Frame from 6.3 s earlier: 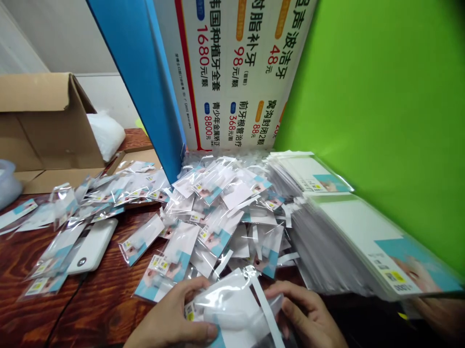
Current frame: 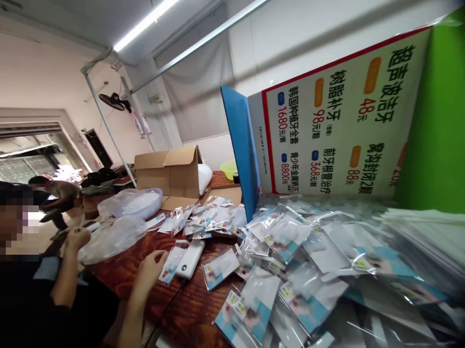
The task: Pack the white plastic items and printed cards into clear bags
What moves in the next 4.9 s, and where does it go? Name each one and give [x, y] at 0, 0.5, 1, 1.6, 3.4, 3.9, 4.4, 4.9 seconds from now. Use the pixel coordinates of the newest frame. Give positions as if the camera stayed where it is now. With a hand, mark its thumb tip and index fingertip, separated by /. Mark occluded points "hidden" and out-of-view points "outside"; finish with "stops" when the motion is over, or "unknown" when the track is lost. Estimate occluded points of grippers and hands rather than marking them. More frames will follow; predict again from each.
clear bag with printed card: [171, 264] [168, 262] outside outside hidden hidden hidden hidden
clear bag with printed card: hidden hidden hidden hidden hidden [222, 209] [241, 268] outside
white plastic item: hidden hidden hidden hidden hidden hidden [330, 324] outside
left hand: [171, 252]/[170, 255] [173, 261]/[165, 264] outside/[243, 324] outside [213, 224]/[211, 227] [227, 209]/[224, 210] [239, 277]/[238, 249] outside/[288, 322]

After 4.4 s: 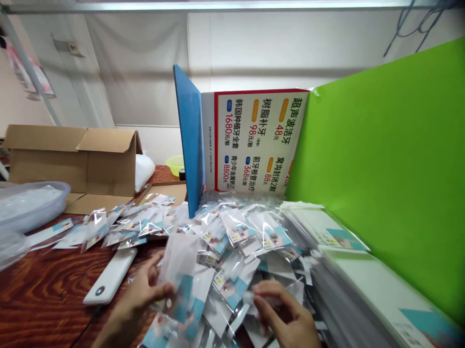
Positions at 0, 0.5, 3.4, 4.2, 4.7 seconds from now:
clear bag with printed card: [178, 273] [234, 338] hidden hidden hidden
clear bag with printed card: hidden hidden [206, 319] outside outside
white plastic item: [248, 298] [271, 305] hidden hidden hidden
white plastic item: hidden hidden [246, 316] outside outside
left hand: [174, 284]/[177, 252] outside/[218, 307] [192, 334]/[194, 308] outside/[205, 307] outside/[238, 345]
right hand: [256, 301]/[253, 299] [277, 295]/[271, 285] [256, 297]/[246, 294] outside/[254, 334] [279, 343]/[278, 342]

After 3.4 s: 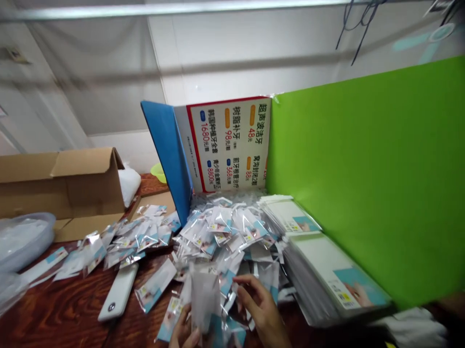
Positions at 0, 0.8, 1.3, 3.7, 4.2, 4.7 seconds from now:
clear bag with printed card: [205, 304] [217, 323] [237, 339] hidden hidden hidden
clear bag with printed card: hidden hidden hidden hidden [169, 221] [144, 291]
white plastic item: [231, 296] [246, 319] [245, 330] hidden hidden hidden
left hand: [194, 317]/[195, 297] [215, 326]/[205, 295] outside/[230, 315] [171, 236]/[176, 239] [166, 213]/[163, 214] [128, 308]/[132, 297]
right hand: [237, 281]/[232, 279] [245, 318]/[239, 306] [254, 308]/[254, 307] unknown

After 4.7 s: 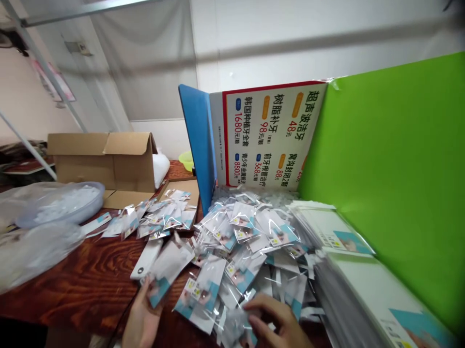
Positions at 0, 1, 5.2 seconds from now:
clear bag with printed card: [168, 270] [229, 312] hidden
left hand: [154, 280]/[157, 272] [220, 299]/[211, 284] [142, 221]/[139, 223]
right hand: [248, 309]/[242, 304] [267, 311]/[266, 308] unknown

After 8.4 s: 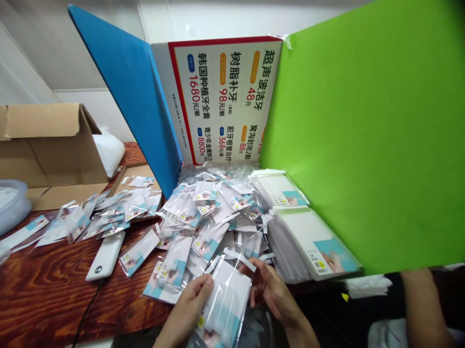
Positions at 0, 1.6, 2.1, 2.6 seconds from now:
clear bag with printed card: hidden hidden [140, 205] [146, 257]

